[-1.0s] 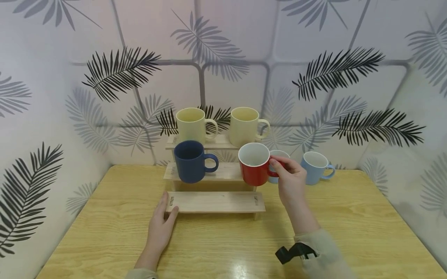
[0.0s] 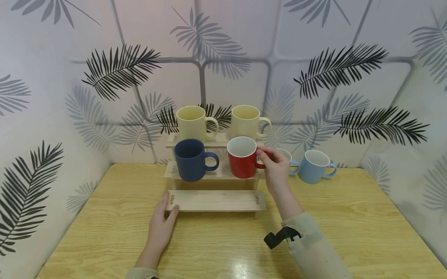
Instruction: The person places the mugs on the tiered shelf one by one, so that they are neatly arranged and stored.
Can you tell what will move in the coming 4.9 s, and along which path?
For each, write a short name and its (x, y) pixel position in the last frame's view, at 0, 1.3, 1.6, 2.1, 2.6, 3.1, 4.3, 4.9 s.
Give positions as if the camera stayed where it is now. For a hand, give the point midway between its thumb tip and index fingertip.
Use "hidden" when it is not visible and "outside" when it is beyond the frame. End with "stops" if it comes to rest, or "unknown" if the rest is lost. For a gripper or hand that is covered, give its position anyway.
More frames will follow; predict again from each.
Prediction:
light blue mug: (281, 163) (281, 163) (281, 163) (281, 163) (281, 163) (278, 165) (277, 170) (278, 178)
right hand: (256, 148) (265, 156) (271, 161) (285, 158) (287, 157) (285, 160) (282, 172) (284, 179)

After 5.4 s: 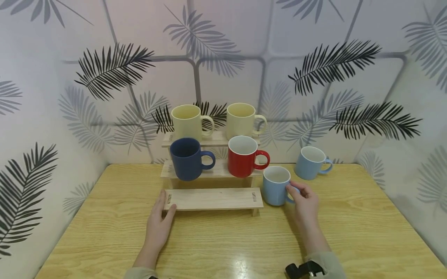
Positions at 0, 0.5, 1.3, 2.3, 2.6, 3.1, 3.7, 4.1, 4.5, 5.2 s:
light blue mug: (276, 186) (282, 192) (244, 194) (191, 194) (185, 194) stops
right hand: (284, 180) (291, 184) (261, 186) (210, 182) (205, 182) (205, 183) (206, 184) (207, 185) (214, 184) (239, 192)

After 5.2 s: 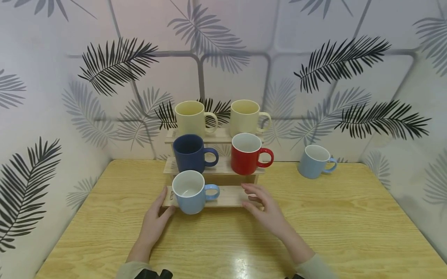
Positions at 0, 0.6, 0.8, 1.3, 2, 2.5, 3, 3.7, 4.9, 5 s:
light blue mug: (314, 161) (314, 161) (314, 161) (314, 161) (314, 161) (316, 164) (316, 167) (300, 177) (274, 191) (269, 191)
right hand: (241, 190) (281, 178) (293, 173) (321, 158) (322, 157) (323, 162) (319, 168) (306, 175) (286, 181) (282, 181)

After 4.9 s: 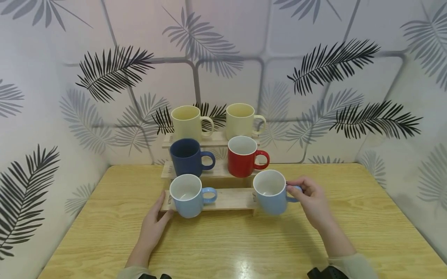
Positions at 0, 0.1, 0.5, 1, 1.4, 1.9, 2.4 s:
light blue mug: (270, 192) (266, 192) (249, 193) stops
right hand: (282, 182) (279, 183) (264, 183) (257, 181) (260, 182) (260, 183) (269, 182)

